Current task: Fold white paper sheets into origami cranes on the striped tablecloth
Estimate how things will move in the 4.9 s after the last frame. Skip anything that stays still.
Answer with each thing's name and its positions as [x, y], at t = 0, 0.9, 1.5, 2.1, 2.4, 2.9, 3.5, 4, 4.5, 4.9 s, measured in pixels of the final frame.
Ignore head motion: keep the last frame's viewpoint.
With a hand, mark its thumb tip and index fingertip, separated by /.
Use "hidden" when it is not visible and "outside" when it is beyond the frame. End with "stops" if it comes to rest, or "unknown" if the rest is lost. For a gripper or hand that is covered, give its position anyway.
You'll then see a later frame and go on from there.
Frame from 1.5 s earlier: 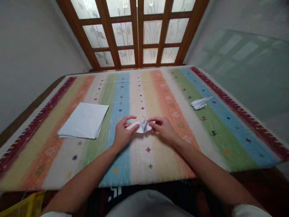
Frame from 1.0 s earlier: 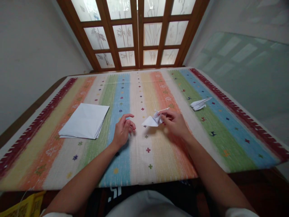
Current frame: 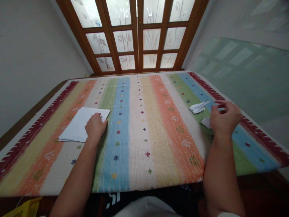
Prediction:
white paper sheet: [85, 124] [89, 123] [97, 122] [142, 124] [145, 125] stops
left hand: [106, 120]/[101, 116] [110, 121]/[110, 119] [112, 121]/[112, 117] [146, 144]/[149, 141] [145, 149]/[144, 130] [141, 149]/[145, 132] [135, 129]/[135, 126] [134, 129]/[130, 114] [136, 130]/[136, 123] [132, 129]/[134, 124]
right hand: [215, 108]/[214, 103] [153, 132]/[149, 132] [153, 133]/[148, 130] [157, 130]/[152, 127] [160, 129]/[154, 128] [163, 123]/[159, 124] [162, 126]/[161, 126] [163, 125]/[158, 116] [147, 144]/[143, 128] [160, 137]/[153, 126]

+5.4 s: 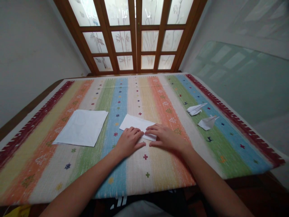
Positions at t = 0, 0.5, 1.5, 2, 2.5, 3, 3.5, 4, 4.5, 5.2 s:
white paper sheet: [139, 125] [137, 126] [138, 125] [140, 126] [138, 133] [141, 131] [140, 131] [140, 126] [141, 125] [139, 123]
left hand: [146, 144]/[144, 136] [141, 136]/[140, 137] [142, 136]/[141, 135] [140, 134]/[139, 137] [128, 122]/[127, 119] [129, 129]/[133, 124] [130, 135]/[137, 130] [136, 138]/[136, 135] [134, 131]/[136, 128] [135, 133]/[142, 127]
right hand: [150, 143]/[145, 135] [151, 141]/[145, 132] [151, 130]/[148, 119] [158, 120]/[153, 118] [158, 126]/[151, 116] [158, 130]/[149, 133] [147, 152]/[142, 140] [150, 134]/[149, 136] [150, 133]/[147, 123] [148, 132]/[140, 125]

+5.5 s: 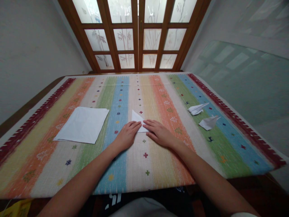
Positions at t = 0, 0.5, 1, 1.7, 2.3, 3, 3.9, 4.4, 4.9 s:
white paper sheet: [139, 122] [141, 125] [143, 127] [145, 127] [146, 129] [144, 132] stops
left hand: [134, 132]/[143, 125] [133, 130]/[138, 127] [134, 132]/[138, 130] [142, 138]/[143, 130] [143, 136]/[144, 131] [142, 134]/[142, 132] [138, 134]/[140, 128] [135, 133]/[137, 126] [133, 130]/[136, 127]
right hand: [147, 133]/[140, 127] [148, 132]/[144, 126] [148, 132]/[147, 120] [149, 128]/[147, 125] [146, 128]/[148, 130] [144, 134]/[146, 129] [146, 133]/[142, 126] [150, 131]/[145, 126] [151, 127]/[146, 128]

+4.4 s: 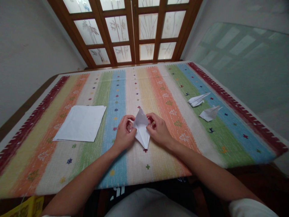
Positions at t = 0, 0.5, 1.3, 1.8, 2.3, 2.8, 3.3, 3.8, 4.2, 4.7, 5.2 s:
white paper sheet: [142, 128] [143, 128] [144, 118] [144, 116] [143, 117] [140, 119] [142, 121] [143, 126] [142, 123] [142, 121] [138, 124]
left hand: [133, 129]/[136, 121] [131, 126]/[134, 123] [135, 121]/[131, 120] [141, 129]/[136, 126] [138, 126]/[129, 119] [134, 122]/[127, 116] [141, 132]/[137, 120] [139, 138]/[134, 142] [139, 134]/[138, 136] [137, 128]/[130, 120] [136, 127]/[130, 115]
right hand: [149, 126]/[144, 121] [150, 121]/[145, 123] [151, 116]/[152, 117] [151, 114]/[150, 116] [149, 117]/[148, 116] [149, 117]/[149, 117] [148, 118]/[148, 119] [147, 120]/[148, 121] [148, 118]/[149, 119] [149, 119]/[150, 117] [146, 126]/[144, 123]

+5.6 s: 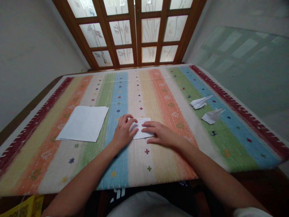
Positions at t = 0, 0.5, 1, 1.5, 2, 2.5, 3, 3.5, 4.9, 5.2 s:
left hand: [136, 128]/[137, 123] [144, 142]/[140, 134] [140, 134]/[137, 136] [138, 132]/[139, 130] [138, 130]/[140, 129] [136, 130]/[142, 123] [136, 130]/[143, 118] [139, 129]/[143, 125] [139, 132]/[138, 131] [139, 133]/[139, 136]
right hand: [147, 143]/[141, 134] [146, 140]/[142, 135] [148, 131]/[145, 130] [149, 129]/[147, 131] [151, 126]/[148, 127] [151, 127]/[147, 125] [150, 127]/[145, 124] [148, 129]/[146, 130] [150, 136]/[144, 117] [152, 133]/[149, 133]

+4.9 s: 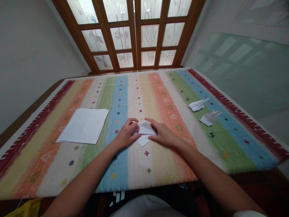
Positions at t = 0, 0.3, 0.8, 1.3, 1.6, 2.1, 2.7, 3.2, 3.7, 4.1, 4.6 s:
left hand: [139, 134]/[138, 133] [139, 134]/[138, 138] [139, 134]/[139, 136] [141, 143]/[139, 140] [139, 135]/[139, 136] [137, 136]/[140, 137] [137, 137]/[144, 126] [138, 135]/[144, 133] [139, 135]/[142, 132] [139, 135]/[142, 132] [135, 129]/[139, 131]
right hand: [150, 138]/[143, 119] [151, 135]/[149, 135] [151, 130]/[149, 135] [149, 142]/[149, 141] [149, 137]/[149, 138] [149, 131]/[147, 125] [148, 132]/[145, 131] [147, 136]/[145, 137] [151, 138]/[150, 138] [152, 138]/[151, 138] [151, 132]/[148, 130]

